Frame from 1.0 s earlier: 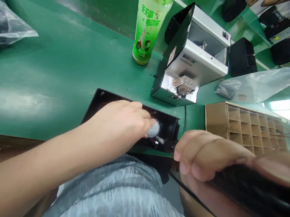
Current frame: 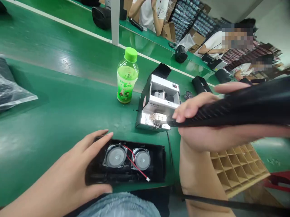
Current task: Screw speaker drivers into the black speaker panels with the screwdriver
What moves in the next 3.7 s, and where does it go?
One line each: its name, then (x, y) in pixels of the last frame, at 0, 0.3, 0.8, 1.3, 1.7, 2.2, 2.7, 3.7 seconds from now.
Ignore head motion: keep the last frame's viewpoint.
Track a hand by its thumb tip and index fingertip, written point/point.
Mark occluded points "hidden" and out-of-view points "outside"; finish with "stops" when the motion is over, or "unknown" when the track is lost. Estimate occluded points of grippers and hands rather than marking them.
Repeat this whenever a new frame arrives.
black electric screwdriver: (236, 108) (214, 95) (233, 107) (256, 123) (234, 87) (251, 121) (258, 86) (218, 141)
left hand: (110, 175)/(110, 135) (118, 170)/(118, 135) (148, 156)/(153, 144) (144, 131)/(149, 134) (150, 94)/(161, 85) (151, 144)/(153, 145) (150, 94)/(166, 79) (118, 163)/(124, 155)

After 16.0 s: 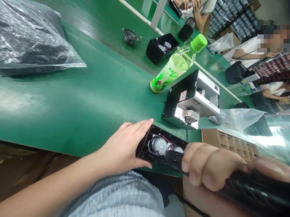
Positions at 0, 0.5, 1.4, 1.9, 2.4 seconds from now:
black electric screwdriver: (240, 184) (268, 173) outside (285, 163) outside
left hand: (149, 168)/(155, 119) (147, 144)/(152, 128) unknown
right hand: (252, 190)/(230, 178) outside outside outside/(282, 146) outside

